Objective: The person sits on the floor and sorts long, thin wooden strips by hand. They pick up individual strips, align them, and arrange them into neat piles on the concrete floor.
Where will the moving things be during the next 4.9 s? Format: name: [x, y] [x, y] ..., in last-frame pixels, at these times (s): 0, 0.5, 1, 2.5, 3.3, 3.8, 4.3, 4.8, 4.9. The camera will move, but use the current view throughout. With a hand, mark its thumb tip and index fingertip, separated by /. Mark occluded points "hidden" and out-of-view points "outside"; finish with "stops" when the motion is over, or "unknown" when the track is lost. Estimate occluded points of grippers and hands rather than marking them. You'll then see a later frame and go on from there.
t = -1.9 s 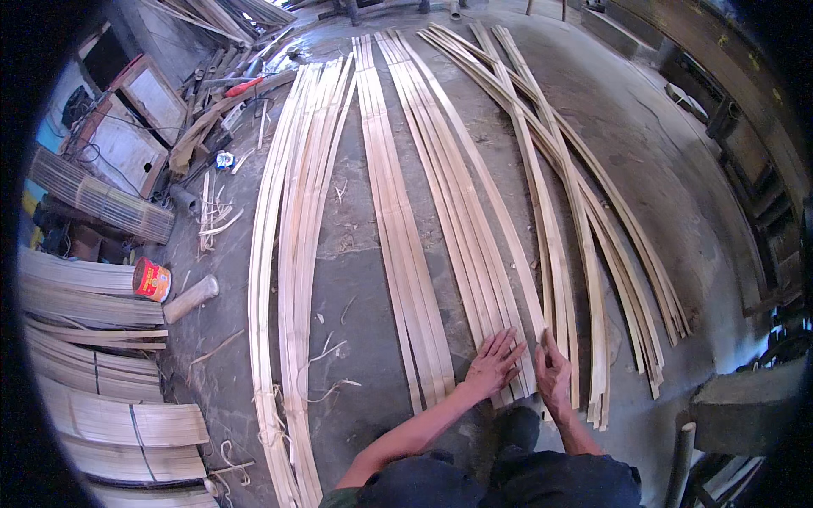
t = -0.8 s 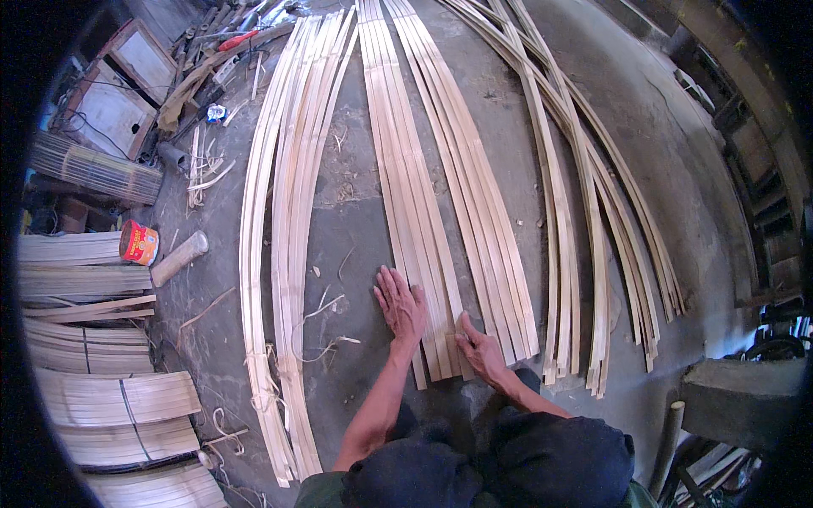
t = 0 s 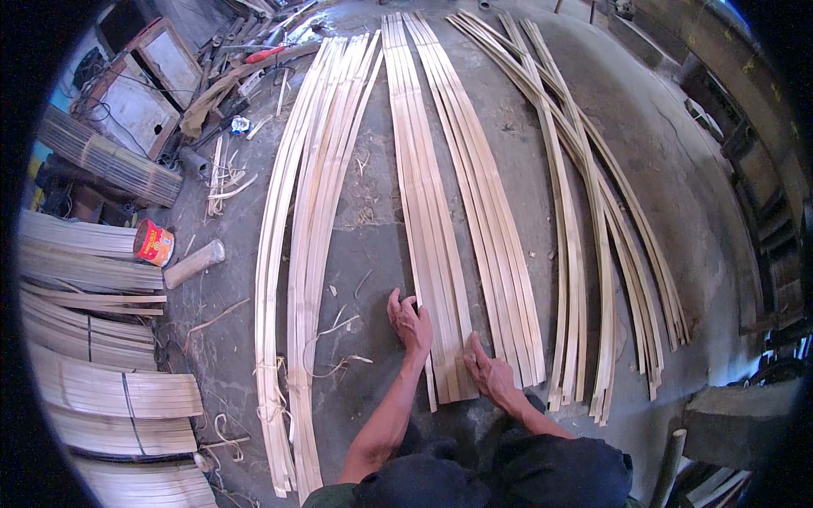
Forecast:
long thin wooden strip: [441, 197] [431, 198] [455, 197] [460, 218] [455, 209] [467, 206] [515, 196] stops
left hand: [420, 308]/[411, 297] [442, 292]/[439, 290] [482, 291]/[475, 288] [479, 298]/[462, 275] [475, 299]/[464, 284] [483, 285]/[483, 284] [512, 295]/[507, 283] [524, 347]/[532, 321] [524, 346]/[530, 321]
right hand: [466, 361]/[477, 333] [456, 374]/[461, 345] [490, 356]/[497, 332] [483, 358]/[485, 331] [483, 377]/[495, 369] [491, 375]/[503, 349] [539, 346]/[548, 327] [549, 342]/[554, 326] [550, 342]/[554, 327]

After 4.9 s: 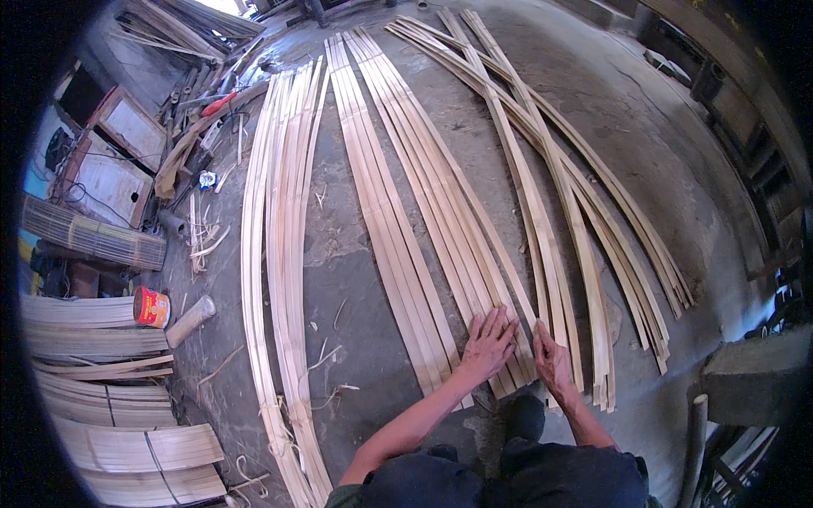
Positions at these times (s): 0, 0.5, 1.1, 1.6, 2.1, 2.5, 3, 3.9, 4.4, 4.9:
long thin wooden strip: [473, 196] [469, 196] [478, 214] [498, 252] [500, 258] [491, 253] [493, 259] [467, 202] [465, 200] [461, 195]
right hand: [538, 338]/[541, 321] [534, 342]/[539, 324] [527, 350]/[535, 328] [545, 340]/[547, 327] [533, 356]/[535, 338] [523, 363]/[524, 344] [524, 361]/[523, 348] [524, 360]/[530, 341] [525, 359]/[528, 337] [507, 368]/[502, 350]

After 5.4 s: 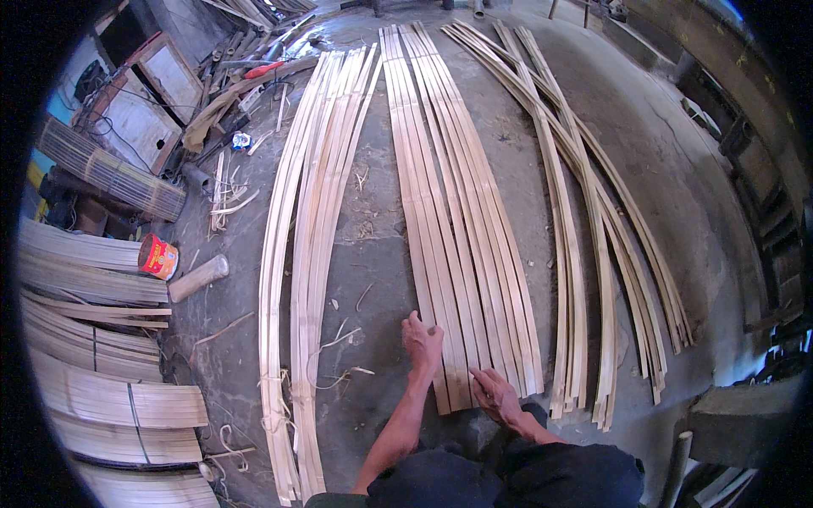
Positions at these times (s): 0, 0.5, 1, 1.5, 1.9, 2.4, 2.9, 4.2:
long thin wooden strip: [413, 216] [433, 196] [521, 203] [515, 210] [522, 246] [523, 248] [525, 260] [503, 212]
left hand: [433, 327]/[415, 312] [464, 314]/[453, 309] [504, 334]/[497, 317] [471, 344]/[467, 329] [461, 351]/[459, 337] [473, 356]/[472, 337] [523, 354]/[533, 328] [485, 303]/[476, 292]
right hand: [477, 385]/[473, 371] [474, 380]/[471, 362] [540, 344]/[553, 321] [545, 342]/[552, 323] [538, 349]/[549, 328] [540, 349]/[550, 328] [545, 344]/[546, 329] [490, 354]/[488, 348]

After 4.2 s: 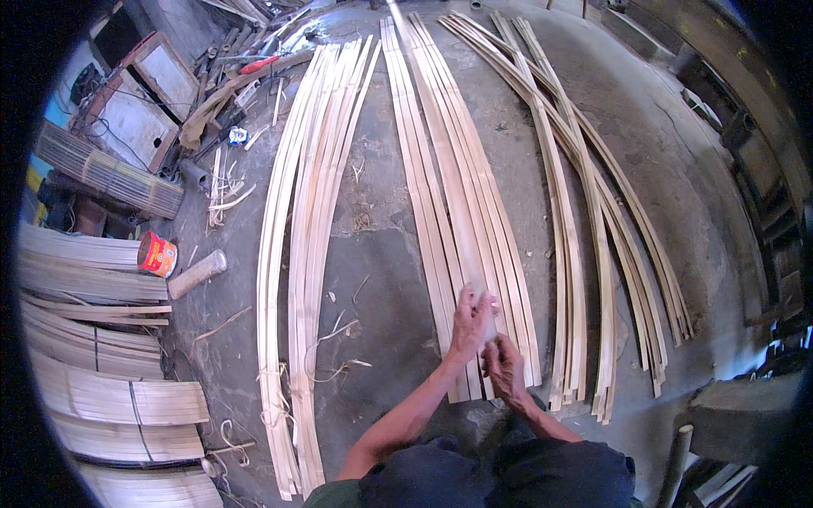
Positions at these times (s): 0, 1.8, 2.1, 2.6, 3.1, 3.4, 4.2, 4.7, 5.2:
long thin wooden strip: [455, 197] [502, 200] [502, 200] [502, 200] hidden hidden hidden hidden hidden
long thin wooden strip: [437, 203] [444, 205] [450, 204] [463, 199] [521, 201] [521, 204] [516, 215] [529, 205] [526, 227]
left hand: [484, 294]/[475, 283] [468, 331]/[459, 305] [480, 334]/[466, 305] [480, 336]/[466, 309] [472, 342]/[463, 314] unknown
right hand: [489, 346]/[487, 340] [473, 356]/[483, 334] [482, 355]/[489, 335] [491, 355]/[500, 335] [546, 331]/[555, 313] [546, 329]/[553, 311] [538, 331]/[543, 317] [553, 332]/[559, 314] [539, 335]/[545, 320]

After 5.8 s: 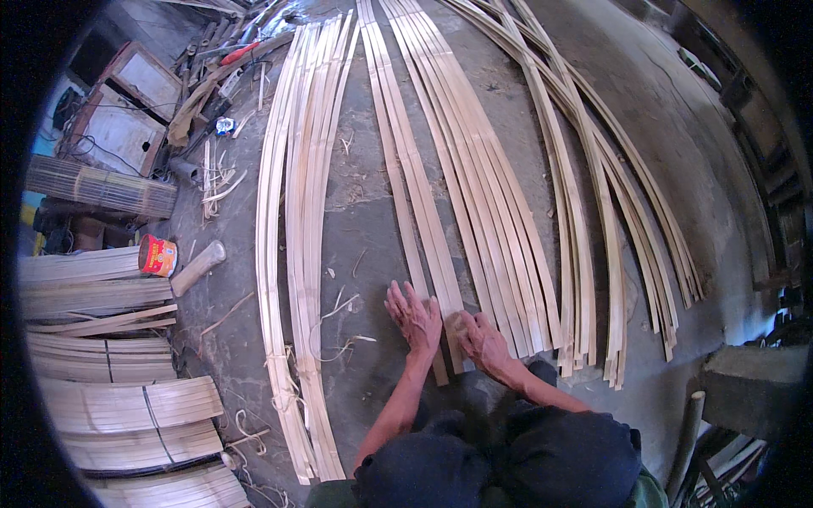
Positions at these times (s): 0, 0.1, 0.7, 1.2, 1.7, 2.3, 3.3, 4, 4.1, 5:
long thin wooden strip: [424, 184] [424, 183] [443, 168] [532, 161] [530, 161] [541, 196] [516, 170] [516, 170] hidden hidden
long thin wooden strip: [415, 187] [415, 187] [415, 187] [415, 187] [415, 187] [415, 187] [420, 199] [487, 155] [522, 137] [538, 155]
right hand: [463, 335]/[464, 309] [463, 336]/[466, 306] [496, 306]/[497, 301] [562, 283]/[571, 267] [566, 283]/[573, 268] [556, 287]/[558, 274] [460, 332]/[467, 299] [524, 293]/[521, 299] [543, 285]/[543, 291] [575, 273]/[581, 260]

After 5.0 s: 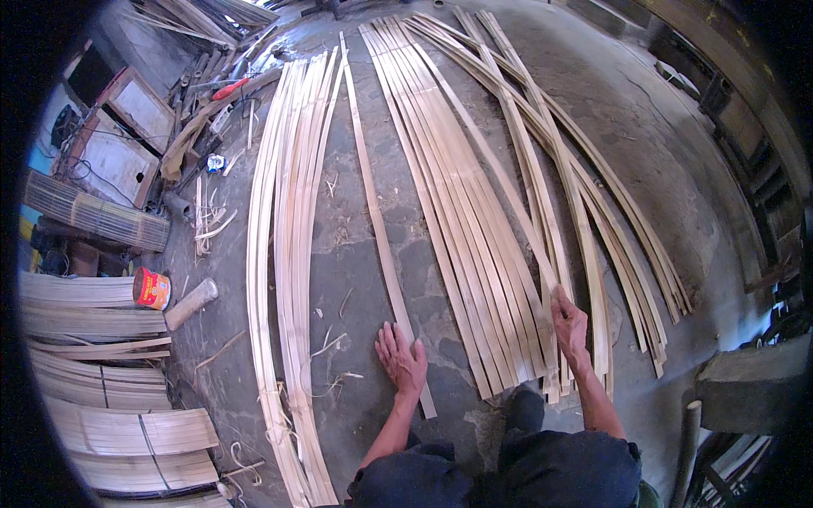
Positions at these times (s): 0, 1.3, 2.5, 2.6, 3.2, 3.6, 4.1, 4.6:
long thin wooden strip: [511, 192] [516, 228] [500, 194] [500, 194] hidden hidden hidden hidden
long thin wooden strip: [376, 218] [376, 218] [413, 214] [414, 212] [494, 187] [519, 193] [517, 201] [518, 204]
left hand: [418, 343]/[394, 325] [416, 342]/[393, 325] [470, 330]/[446, 311] [468, 329]/[445, 310] [490, 343]/[481, 314] unknown
right hand: [555, 303]/[560, 289] [547, 311]/[551, 297] [473, 374]/[477, 346] [473, 370]/[477, 346] [541, 323]/[549, 301] [565, 307]/[571, 290] [554, 311]/[560, 292] [553, 313]/[558, 294]

